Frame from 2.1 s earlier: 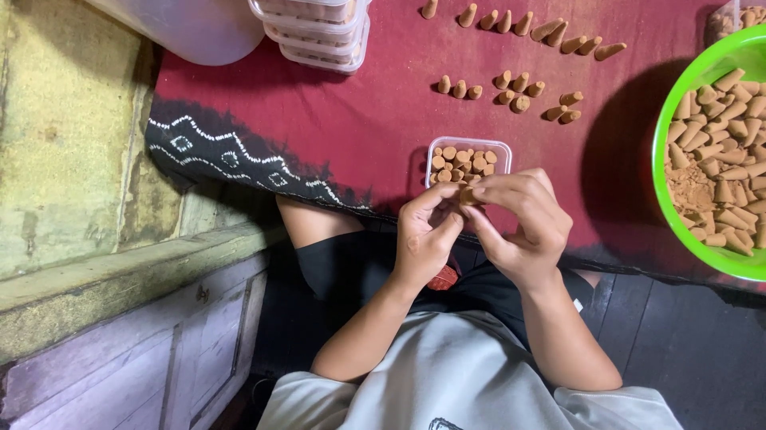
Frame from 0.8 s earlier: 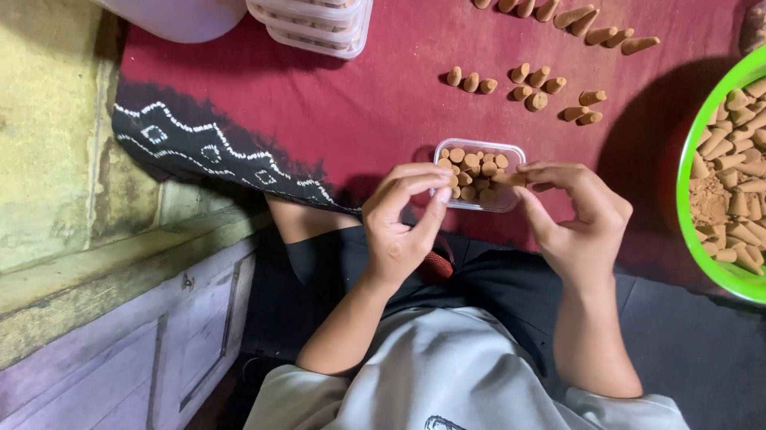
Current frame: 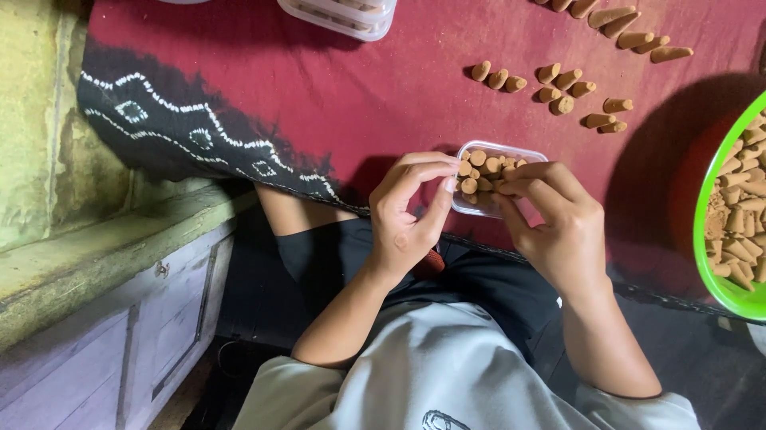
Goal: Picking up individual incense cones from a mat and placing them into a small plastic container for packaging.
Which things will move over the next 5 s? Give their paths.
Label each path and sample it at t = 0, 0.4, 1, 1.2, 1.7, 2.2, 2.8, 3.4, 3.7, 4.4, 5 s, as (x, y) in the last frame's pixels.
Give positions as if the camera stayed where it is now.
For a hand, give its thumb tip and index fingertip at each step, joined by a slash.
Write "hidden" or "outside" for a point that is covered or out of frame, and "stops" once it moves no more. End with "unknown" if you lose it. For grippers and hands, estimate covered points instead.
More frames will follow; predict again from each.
left hand: (453, 178)/(459, 170) (457, 179)/(465, 172) (472, 184)/(475, 183) (486, 193)/(485, 182) (485, 181)/(483, 181) (487, 180)/(488, 178) (482, 186)/(490, 182) (484, 187)/(490, 181) (482, 181)/(494, 177) (476, 110)/(485, 90) (455, 62)/(459, 41)
right hand: (500, 187)/(503, 192) (499, 185)/(503, 187) (499, 185)/(504, 189) (501, 187)/(507, 187) (496, 188)/(499, 192) (494, 190)/(498, 189) (494, 187)/(499, 188) (501, 185)/(503, 188) (495, 187)/(502, 183) (527, 109)/(539, 101) outside

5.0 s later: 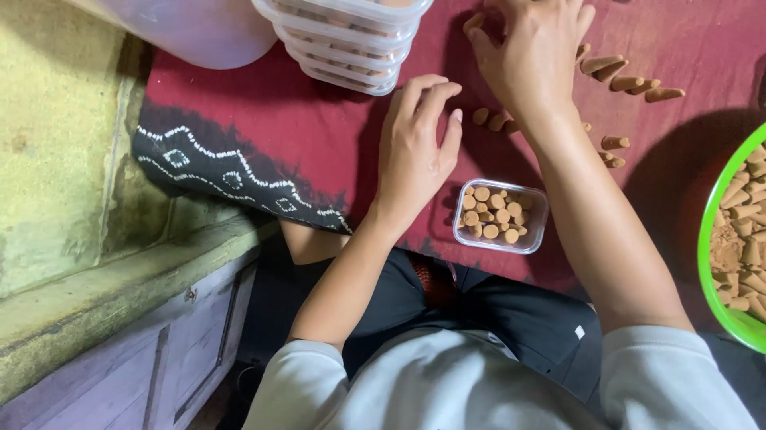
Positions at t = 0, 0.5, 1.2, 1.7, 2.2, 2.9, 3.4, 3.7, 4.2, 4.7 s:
brown incense cone: (474, 23) (514, 70) (568, 311) (567, 324) (565, 331) (575, 362) (552, 309) (527, 290) (504, 253) (483, 220)
left hand: (453, 110)/(456, 93) (457, 143)/(463, 127) (536, 283)/(539, 265) (537, 297)/(538, 279) (535, 300)/(536, 283) (541, 328)/(548, 325) (524, 286)/(526, 274) (507, 282)/(498, 264) (491, 259)/(495, 260) (440, 218)/(449, 213)
right hand: (483, 29)/(496, 19) (511, 59)/(527, 61) (532, 276)/(545, 259) (532, 282)/(541, 266) (533, 288)/(543, 269) (544, 318)/(554, 300) (523, 293)/(536, 282) (505, 276)/(524, 276) (500, 259)/(509, 238) (486, 236)/(495, 226)

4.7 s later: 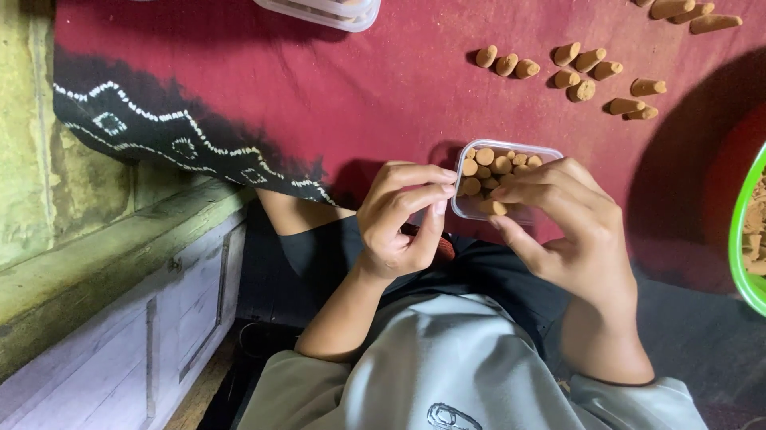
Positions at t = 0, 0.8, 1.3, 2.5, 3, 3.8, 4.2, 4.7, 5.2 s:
brown incense cone: (493, 207) (472, 202) (468, 204) hidden hidden hidden hidden hidden hidden
green plastic bowl of incense cones: (753, 227) (753, 227) (753, 227) (753, 227) (753, 227) (753, 227) (753, 227) (753, 227) outside
left hand: (437, 196)/(450, 190) (438, 192)/(453, 188) (435, 191)/(449, 189) (473, 229)/(476, 219) (482, 224)/(476, 219) (494, 205)/(504, 185) (517, 203)/(526, 177) outside outside
right hand: (492, 214)/(503, 202) (473, 208)/(469, 198) (475, 217)/(463, 207) (552, 199)/(525, 203) (536, 205)/(523, 199) (537, 200)/(537, 189) (568, 187)/(572, 182) outside unknown

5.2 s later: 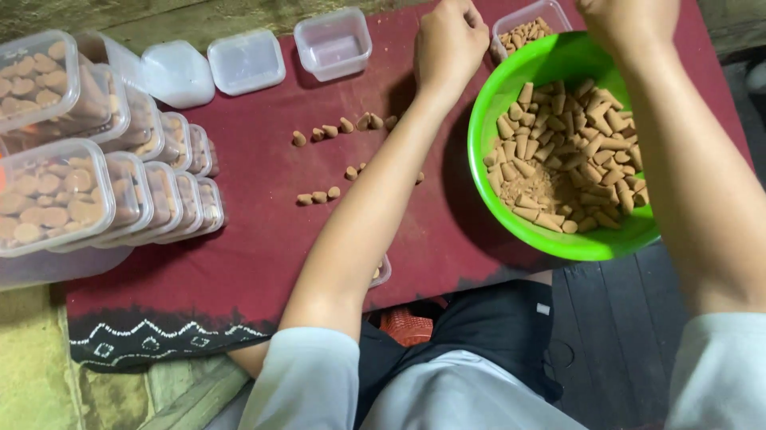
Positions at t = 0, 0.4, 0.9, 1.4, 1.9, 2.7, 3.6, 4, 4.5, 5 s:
green plastic bowl of incense cones: (561, 162) (586, 151) (591, 152) (578, 141) stops
clear plastic tub of small incense cones: (530, 32) (522, 40) (467, 34) (449, 36) (441, 32) (440, 60) stops
left hand: (469, 28)/(478, 37) (484, 47)/(486, 45) (425, 47)/(434, 39) (401, 51)/(410, 33) (400, 53)/(406, 38) (362, 70)/(374, 66) (349, 297)/(347, 282) (345, 300)/(341, 290) (339, 284)/(334, 277) (333, 291)/(328, 287)

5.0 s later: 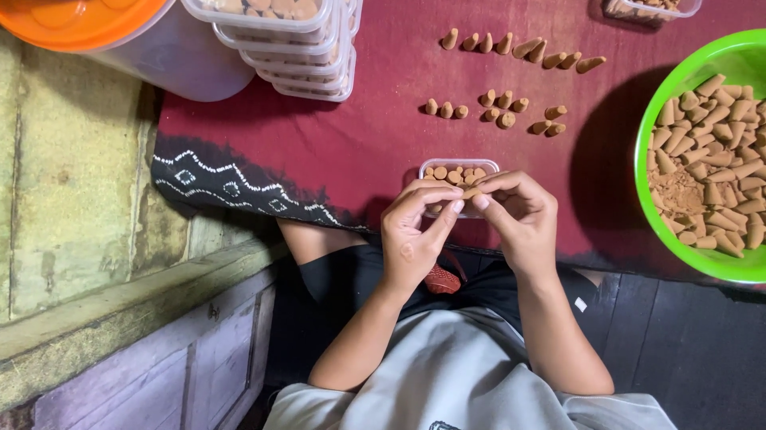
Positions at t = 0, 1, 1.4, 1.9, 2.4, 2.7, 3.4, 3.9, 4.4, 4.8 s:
small brown incense cone: (470, 192) (468, 205) (467, 205) (482, 187) (477, 188) (475, 188) (481, 179) (466, 171) stops
left hand: (462, 200)/(463, 194) (460, 208)/(460, 206) (458, 208)/(457, 206) (420, 195)/(419, 193) (417, 196)/(416, 192) (416, 195)/(415, 192) (411, 196)/(413, 193) (404, 194)/(403, 192) stops
right hand: (474, 195)/(478, 189) (472, 212)/(482, 205) (471, 211)/(481, 198) (491, 187)/(495, 179) (486, 196)/(485, 186) (480, 196)/(482, 187) (492, 182)/(488, 172) (472, 179)/(474, 173) stops

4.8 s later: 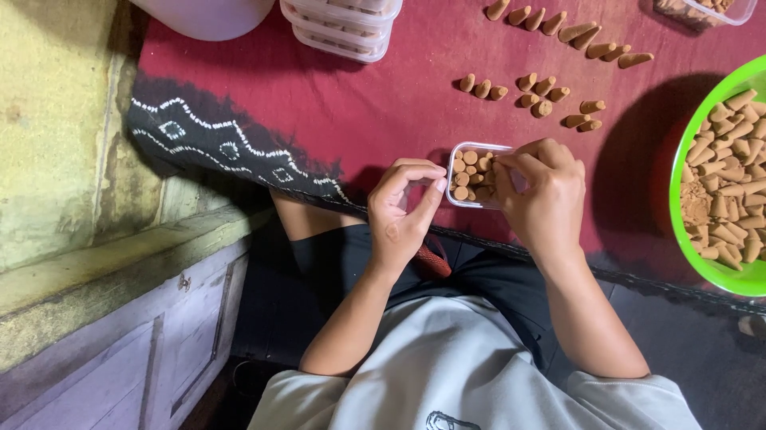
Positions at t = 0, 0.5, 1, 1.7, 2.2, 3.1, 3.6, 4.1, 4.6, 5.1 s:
left hand: (442, 178)/(442, 176) (453, 177)/(452, 172) (470, 180)/(467, 166) (480, 186)/(476, 169) (482, 191)/(480, 175) (492, 174)/(493, 155) (603, 125)/(621, 101) (621, 79)/(678, 58) (649, 46)/(681, 23) (634, 40)/(656, 24)
right hand: (501, 167)/(501, 164) (515, 169)/(513, 161) (514, 174)/(515, 166) (526, 183)/(530, 176) (532, 187)/(535, 180) (545, 182)/(548, 175) (634, 150)/(641, 143) (680, 111)/(695, 105) (683, 66)/(699, 64) (653, 62)/(666, 58)

